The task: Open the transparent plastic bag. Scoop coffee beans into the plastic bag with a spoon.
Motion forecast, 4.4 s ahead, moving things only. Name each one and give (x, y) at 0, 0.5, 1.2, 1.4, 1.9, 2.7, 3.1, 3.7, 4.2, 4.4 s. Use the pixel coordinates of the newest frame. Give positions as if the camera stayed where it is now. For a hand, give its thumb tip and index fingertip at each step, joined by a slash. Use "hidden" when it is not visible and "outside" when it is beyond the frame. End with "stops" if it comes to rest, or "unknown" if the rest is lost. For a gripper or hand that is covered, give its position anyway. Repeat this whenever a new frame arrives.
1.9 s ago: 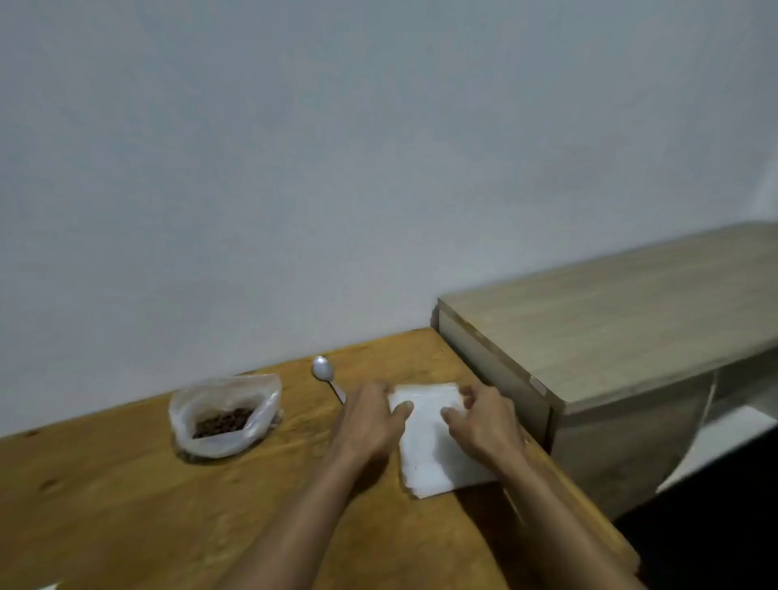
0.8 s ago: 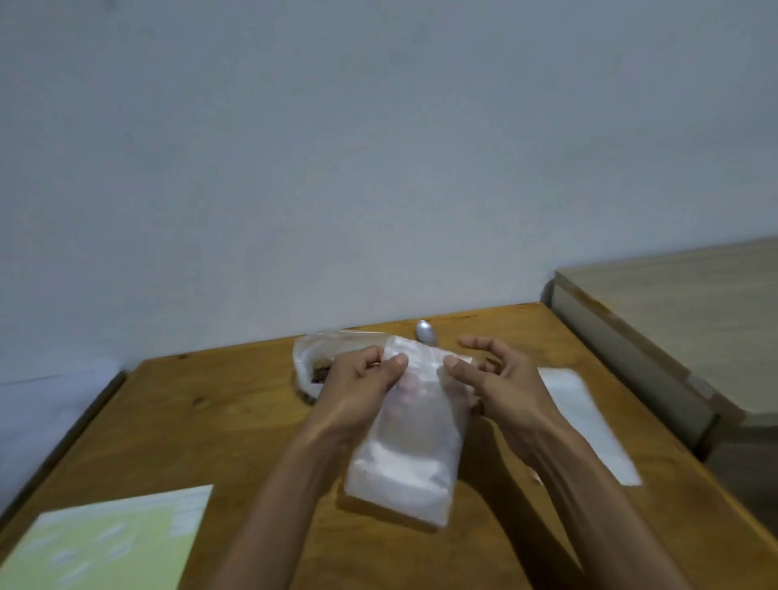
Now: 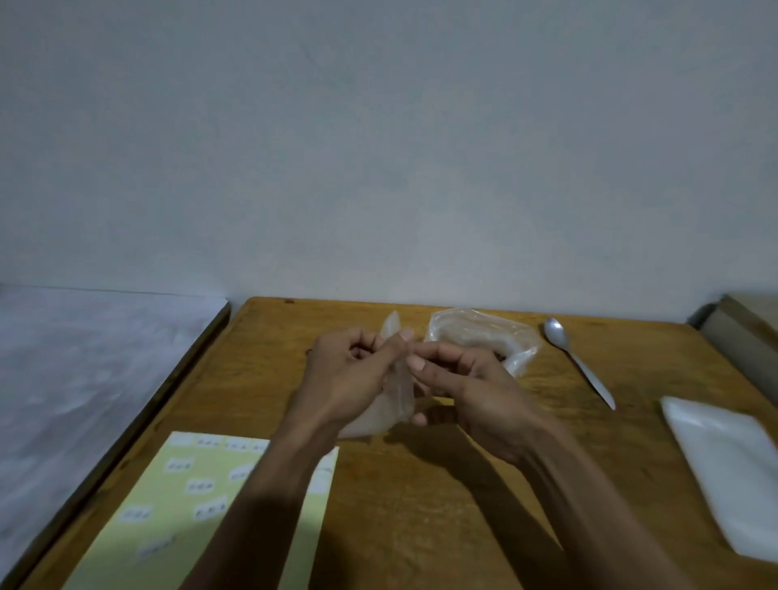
transparent zip pouch: (387, 392) (425, 415) (425, 408) (426, 414) (424, 411) (426, 403) stops
metal spoon: (576, 359) (576, 359) (576, 359) (576, 359) (576, 359) (608, 307) (522, 360) (527, 356) (525, 376) (533, 358)
left hand: (410, 329)/(395, 359) (434, 358)/(431, 380) (481, 458)/(438, 333) (468, 462)/(446, 337) (470, 441)/(443, 352) (470, 426)/(433, 339) (474, 428)/(438, 341) (471, 415)/(437, 340) stops
right hand: (409, 365)/(393, 357) (445, 380)/(431, 379) (460, 380)/(447, 363) (455, 388)/(448, 376) (492, 368)/(487, 364) (637, 290)/(615, 310) (536, 350)/(521, 362) (554, 344)/(538, 362) (549, 375)/(534, 391) (546, 359)/(535, 350)

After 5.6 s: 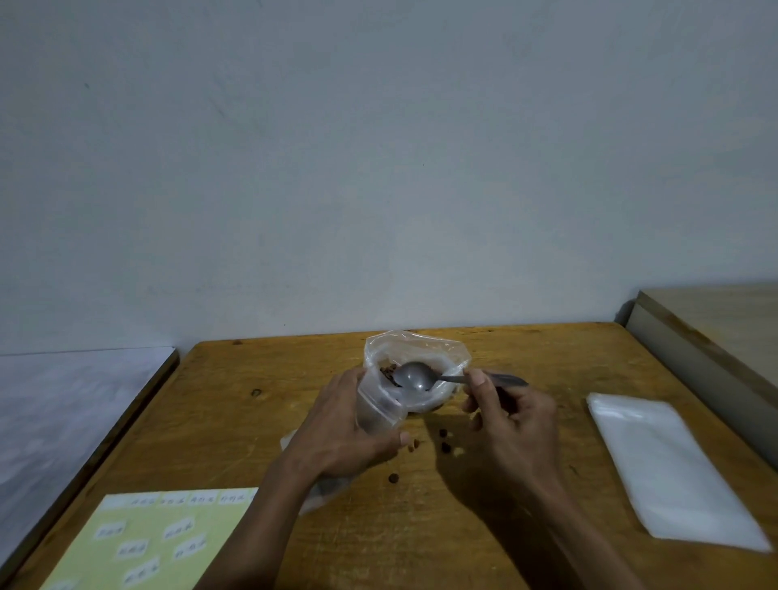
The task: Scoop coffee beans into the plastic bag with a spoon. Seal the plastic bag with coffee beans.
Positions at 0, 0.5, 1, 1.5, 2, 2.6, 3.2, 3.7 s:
transparent zip pouch: (366, 426) (367, 429) (359, 428) (338, 423) (321, 407) (353, 384) (343, 423) outside
metal spoon: (455, 380) (440, 384) (444, 354) (444, 376) (456, 389) stops
left hand: (409, 434)/(369, 363) (410, 439)/(375, 365) (404, 427)/(369, 363) (385, 409)/(337, 349) (366, 387)/(305, 321) (312, 331)/(320, 336) (333, 373)/(337, 370) (298, 495)/(285, 496)
right hand: (476, 376)/(464, 394) (452, 374)/(440, 398) (465, 338)/(452, 363) (457, 364)/(451, 381) (333, 353)/(345, 358) (356, 340)/(366, 332) (352, 377)/(358, 378) (350, 495)/(352, 494)

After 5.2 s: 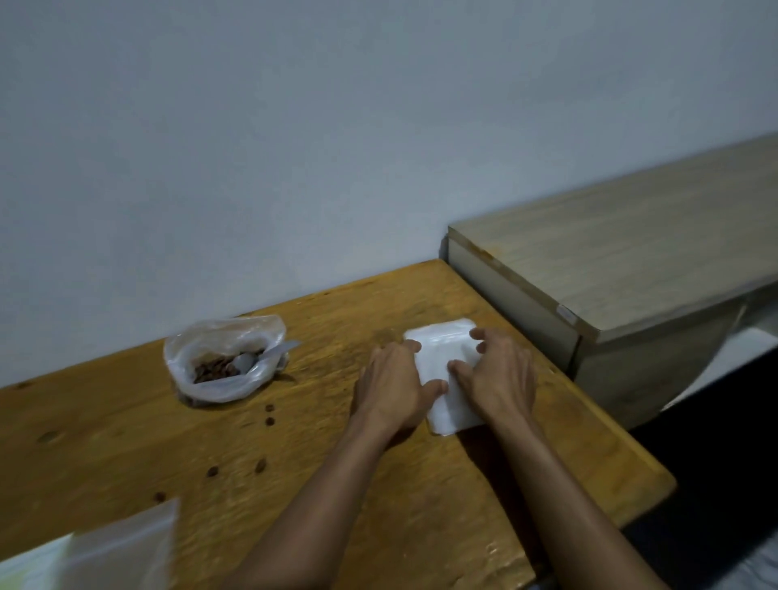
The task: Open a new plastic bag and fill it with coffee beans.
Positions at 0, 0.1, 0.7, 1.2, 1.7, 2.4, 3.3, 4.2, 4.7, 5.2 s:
transparent zip pouch: (445, 375) (444, 375) (456, 359) (337, 374) (122, 441) (143, 424) (121, 408) (140, 439) (149, 430) (150, 445)
metal spoon: (264, 356) (264, 356) (264, 356) (264, 356) (264, 356) (264, 356) hidden (253, 356) (254, 364) (225, 341)
left hand: (445, 381)/(414, 337) (445, 381)/(415, 338) (437, 367)/(402, 329) (323, 314)/(329, 324) (131, 350)/(113, 398) (136, 355)/(128, 409) (178, 478)/(144, 336) (190, 456)/(172, 360) (202, 441)/(176, 347) (208, 432)/(171, 364)
right hand: (449, 363)/(475, 332) (447, 363)/(477, 333) (480, 321)/(476, 322) (368, 320)/(373, 306) (126, 407)/(133, 399) (148, 379)/(136, 399) (168, 385)/(140, 378) (263, 346)/(274, 346) (277, 349)/(263, 374) (261, 319)/(245, 334)

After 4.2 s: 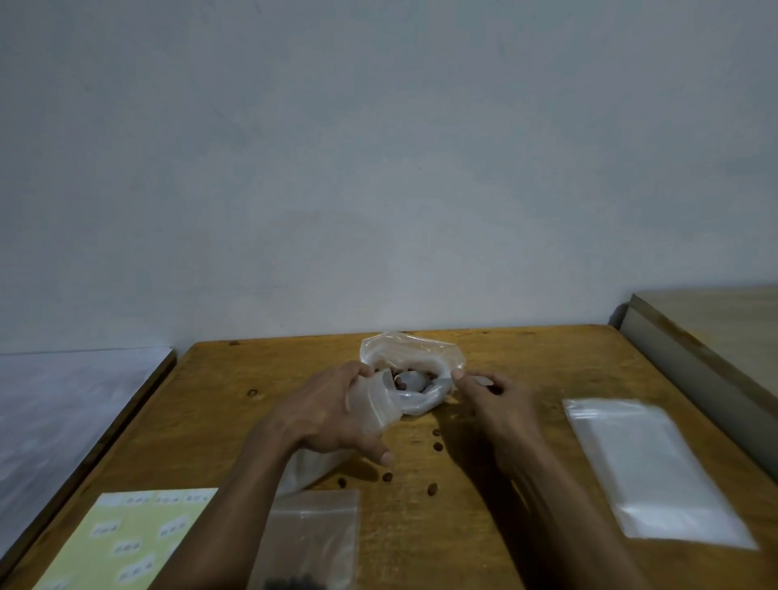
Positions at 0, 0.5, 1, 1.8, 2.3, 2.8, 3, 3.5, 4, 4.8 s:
metal spoon: (447, 381) (449, 389) (449, 365) (449, 385) (432, 377) (434, 394) (443, 387) (449, 381) (454, 376) hidden
left hand: (391, 459)/(374, 362) (403, 448)/(379, 352) (400, 439)/(366, 364) (404, 445)/(369, 371) (408, 440)/(372, 372) (411, 442)/(374, 367) (408, 443)/(371, 370) (410, 440)/(372, 370) (410, 435)/(376, 370) (320, 371)/(326, 369)
right hand: (455, 373)/(458, 375) (465, 380)/(448, 399) (476, 350)/(459, 361) (471, 374)/(453, 390) (449, 364)/(436, 378) (452, 385)/(435, 401) (464, 380)/(448, 390) (476, 372)/(461, 381) (468, 369)/(460, 366) (391, 353)/(390, 362)

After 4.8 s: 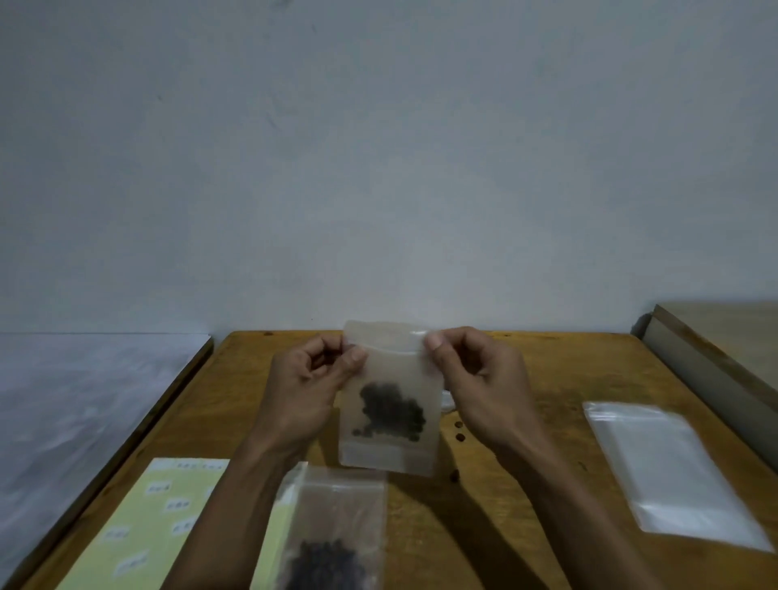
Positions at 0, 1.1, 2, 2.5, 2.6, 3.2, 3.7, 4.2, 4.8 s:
transparent zip pouch: (391, 397) (432, 562) (425, 525) stops
transparent zip pouch: (675, 474) (675, 474) (675, 474) (662, 466) (663, 462) (540, 435) (405, 394) (407, 405) (407, 397)
left hand: (361, 353)/(365, 354) (407, 472)/(392, 481) (615, 439)/(599, 416) (656, 475)/(609, 410) (653, 478)/(607, 408) (544, 377)/(548, 379) (420, 326)/(398, 353) (420, 339)/(403, 382) (402, 343)/(379, 373)
right hand: (426, 340)/(424, 349) (447, 472)/(450, 482) (631, 426)/(647, 409) (665, 455)/(702, 432) (682, 453)/(707, 428) (591, 380)/(598, 345) (410, 359)/(403, 351) (427, 352)/(418, 366) (440, 373)/(412, 358)

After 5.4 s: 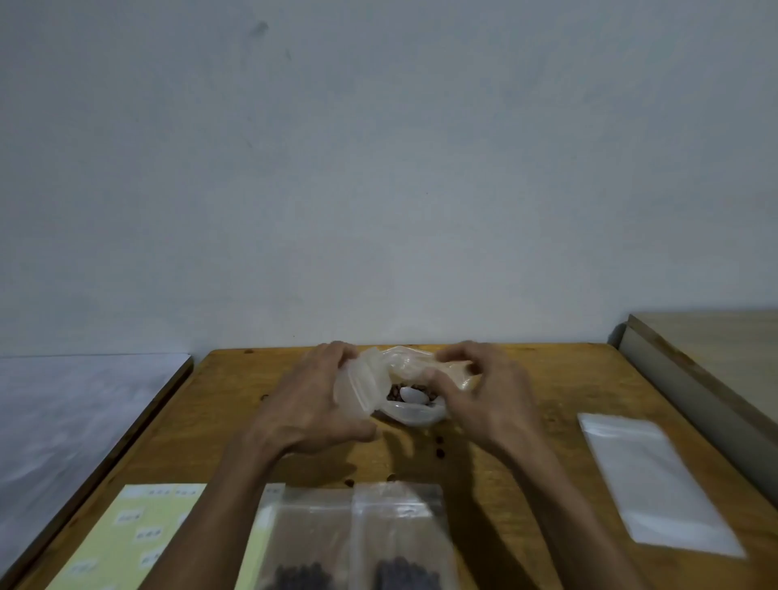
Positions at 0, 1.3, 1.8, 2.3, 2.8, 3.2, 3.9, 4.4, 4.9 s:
transparent zip pouch: (346, 395) (352, 424) (357, 426) (364, 422) stops
metal spoon: (428, 397) (448, 384) (449, 406) (461, 375) (447, 397) (451, 402) (453, 384) (452, 398) (431, 378)
left hand: (382, 434)/(360, 350) (400, 447)/(371, 377) (407, 450)/(378, 379) (413, 442)/(379, 378) (415, 442)/(377, 374) (415, 441)/(377, 375) (414, 439)/(377, 373) (412, 443)/(376, 378) (415, 439)/(382, 378)
right hand: (425, 370)/(435, 354) (448, 387)/(445, 373) (467, 394)/(450, 407) (488, 361)/(479, 364) (451, 395)/(446, 386) (477, 394)/(464, 401) (464, 372)/(454, 369) (476, 389)/(468, 392) (449, 365)/(437, 367)

